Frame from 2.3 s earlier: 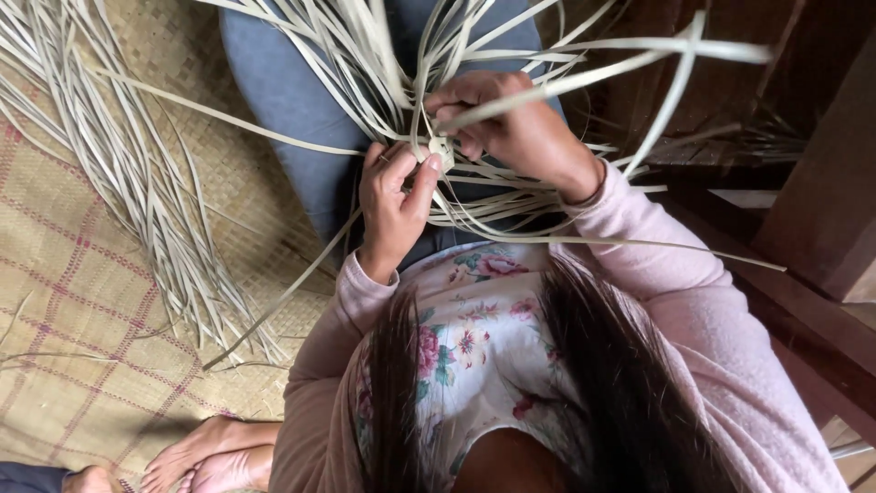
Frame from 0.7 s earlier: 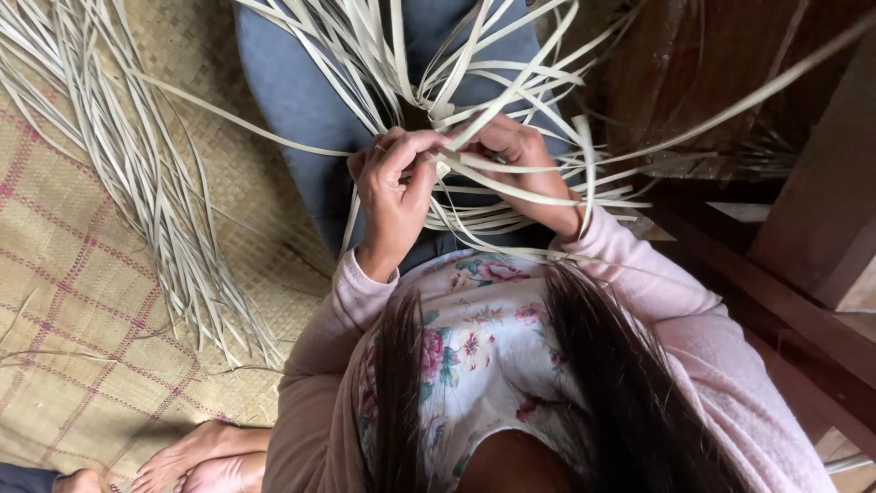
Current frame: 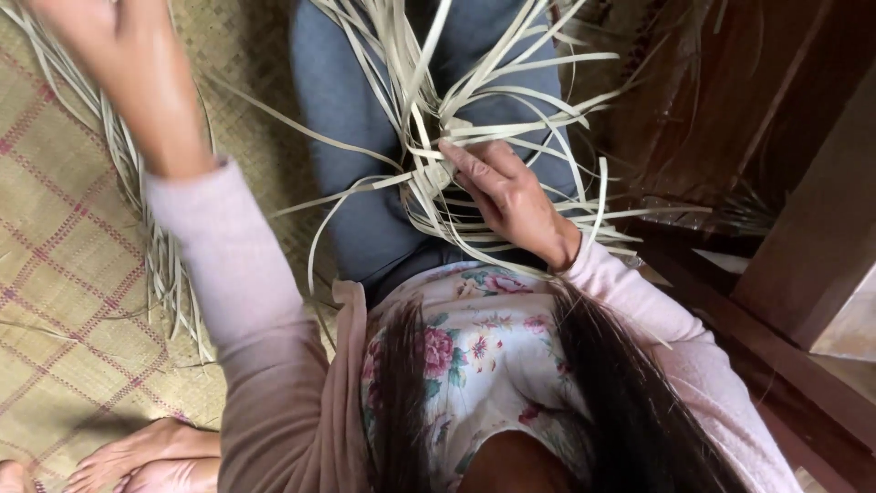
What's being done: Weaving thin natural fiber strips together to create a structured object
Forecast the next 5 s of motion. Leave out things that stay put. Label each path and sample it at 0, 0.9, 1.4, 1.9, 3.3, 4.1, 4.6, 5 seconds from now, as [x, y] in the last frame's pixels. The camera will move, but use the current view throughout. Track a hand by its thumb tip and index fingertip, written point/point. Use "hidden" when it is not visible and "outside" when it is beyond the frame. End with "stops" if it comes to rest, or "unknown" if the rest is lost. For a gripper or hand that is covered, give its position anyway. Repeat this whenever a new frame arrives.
partly woven fiber strip piece: [438, 156] [430, 159] [434, 151] [439, 150] [459, 147] [460, 150] [455, 152] [449, 146]
right hand: [461, 178]/[442, 144] [429, 204]/[423, 164] [443, 200]/[451, 175] [597, 159]/[574, 132] [452, 182]/[454, 176] [480, 132]/[463, 133] [452, 135]/[445, 125] [454, 151]/[449, 143]

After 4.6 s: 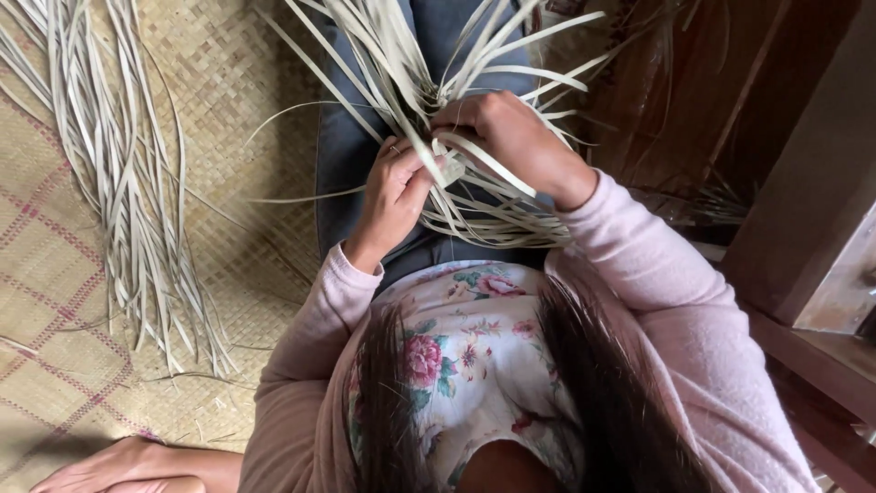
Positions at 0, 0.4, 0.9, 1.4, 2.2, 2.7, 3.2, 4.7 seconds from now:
partly woven fiber strip piece: [446, 159] [439, 152] [440, 142] [434, 157] [429, 142] [414, 123] [405, 131] [422, 149]
left hand: [442, 167]/[444, 163] [426, 159]/[440, 151] [426, 167]/[431, 163] [441, 176]/[437, 176] [420, 122]/[421, 112] [400, 88]/[398, 110] [384, 94]/[374, 111] [423, 181]/[427, 166]
right hand: [442, 141]/[435, 132] [445, 158]/[440, 150] [450, 178]/[436, 175] [422, 136]/[422, 135] [393, 132]/[409, 97] outside/[435, 18] unknown

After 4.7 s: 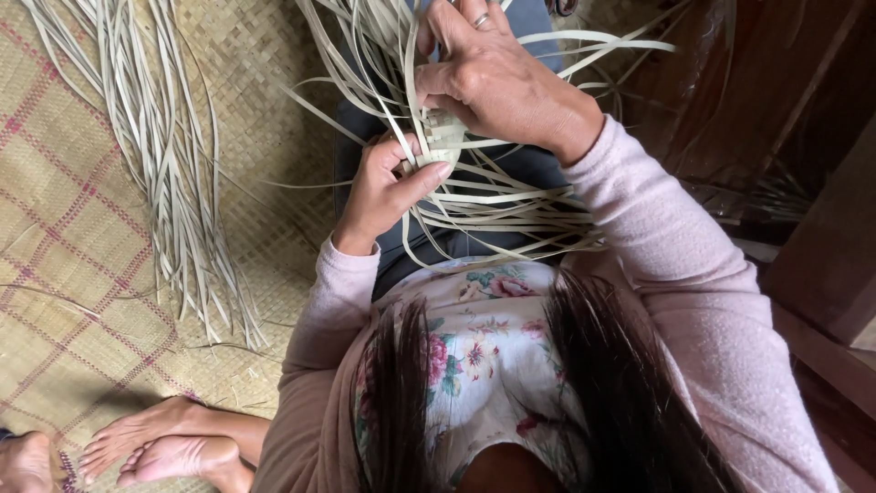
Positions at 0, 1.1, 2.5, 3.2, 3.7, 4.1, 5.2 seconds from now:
partly woven fiber strip piece: [439, 140] [448, 137] [441, 138] [425, 147] [419, 140] [432, 147] [445, 127]
left hand: [441, 173]/[446, 157] [439, 148]/[438, 158] [424, 128]/[426, 117] [406, 170]/[400, 166] [316, 177]/[325, 154] [408, 166]/[405, 173] [431, 143]/[429, 144]
right hand: [430, 100]/[426, 97] [471, 160]/[455, 151] [441, 205]/[451, 181] [423, 169]/[419, 163] [419, 188]/[415, 166] [447, 210]/[450, 216] [460, 135]/[473, 132]

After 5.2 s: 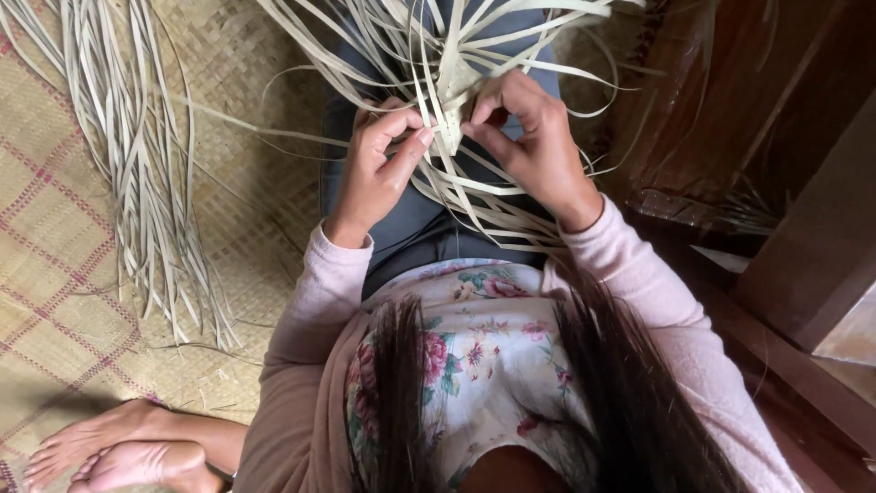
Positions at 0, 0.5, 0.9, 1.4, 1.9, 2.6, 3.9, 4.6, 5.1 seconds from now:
partly woven fiber strip piece: [449, 120] [453, 129] [465, 131] [464, 132] [457, 130] [453, 128] [470, 131] [470, 134] [465, 139]
left hand: [432, 136]/[430, 137] [418, 153]/[435, 143] [427, 150]/[444, 126] [420, 146]/[440, 129] [420, 148]/[430, 125] [426, 141]/[430, 120] [456, 149]/[463, 147] [475, 154]/[460, 164] [461, 153]/[458, 155]
right hand: [464, 129]/[478, 127] [502, 133]/[455, 106] [505, 120]/[447, 121] [491, 131]/[459, 129] [492, 136]/[465, 127] [458, 148]/[468, 151] [463, 167]/[468, 169] [486, 127]/[475, 126] [458, 91]/[457, 89]

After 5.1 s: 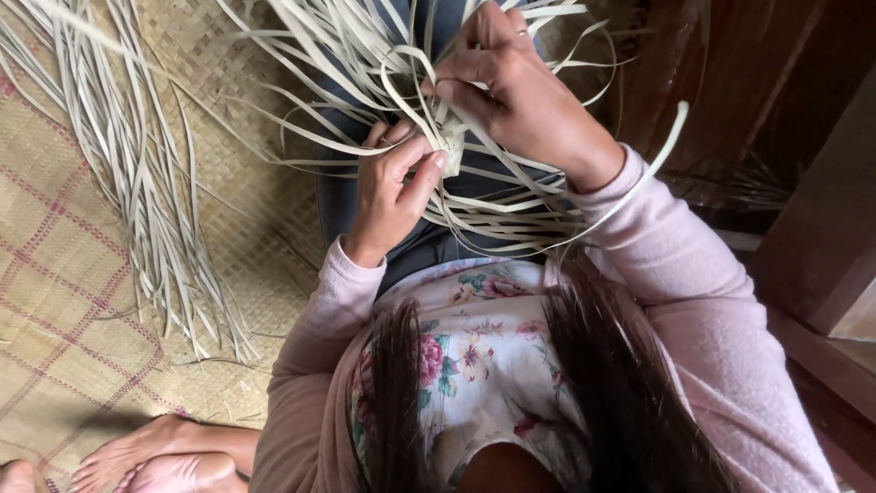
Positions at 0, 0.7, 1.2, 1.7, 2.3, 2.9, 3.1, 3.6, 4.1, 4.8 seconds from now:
partly woven fiber strip piece: [448, 142] [443, 147] [437, 139] [438, 138] [428, 143] [431, 159] [416, 136] [410, 132] [416, 133] [421, 138]
left hand: [445, 157]/[443, 159] [438, 156]/[442, 155] [428, 146]/[422, 164] [439, 143]/[426, 131] [425, 161]/[417, 149] [432, 123]/[422, 106] [400, 120]/[388, 115] [398, 164]/[396, 157] [400, 150]/[391, 150] [417, 169]/[416, 172]
right hand: [434, 95]/[433, 94] [425, 141]/[439, 121] [540, 69]/[547, 59] [512, 68]/outside [435, 156]/[419, 143] [332, 115]/[298, 114] [365, 180]/[335, 112] [406, 204]/[404, 199] [417, 210]/[417, 206] [434, 168]/[441, 158]

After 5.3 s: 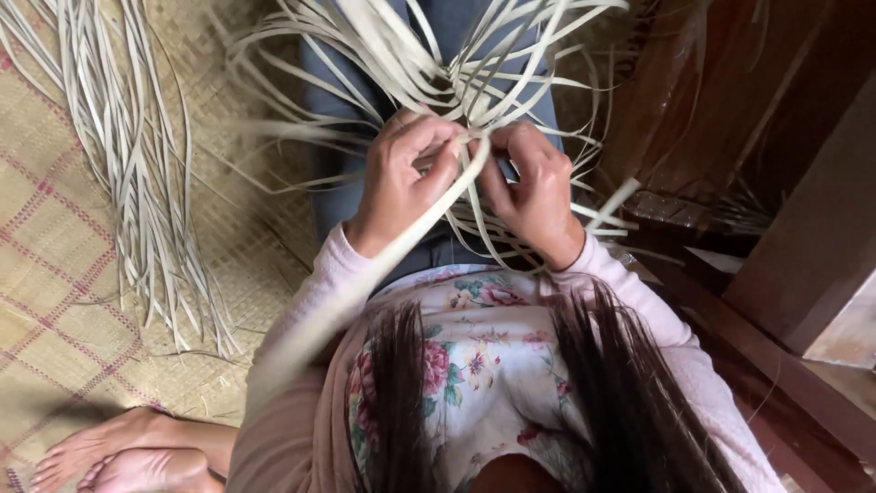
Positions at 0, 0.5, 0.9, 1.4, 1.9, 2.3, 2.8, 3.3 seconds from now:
partly woven fiber strip piece: [468, 131] [438, 138] [447, 141] [430, 142] [434, 150] [439, 136] [435, 139] [438, 144]
left hand: [454, 146]/[459, 143] [425, 166]/[417, 170] [442, 163]/[436, 173] [402, 172]/[401, 172] [428, 178]/[427, 176] [417, 158]/[424, 156] [418, 158]/[419, 163] [436, 166]/[431, 170]
right hand: [470, 148]/[483, 149] [444, 168]/[454, 158] [446, 162]/[455, 164] [444, 166]/[453, 163] [430, 160]/[429, 153] [425, 194]/[420, 191] [455, 208]/[453, 185] [435, 157]/[424, 161]

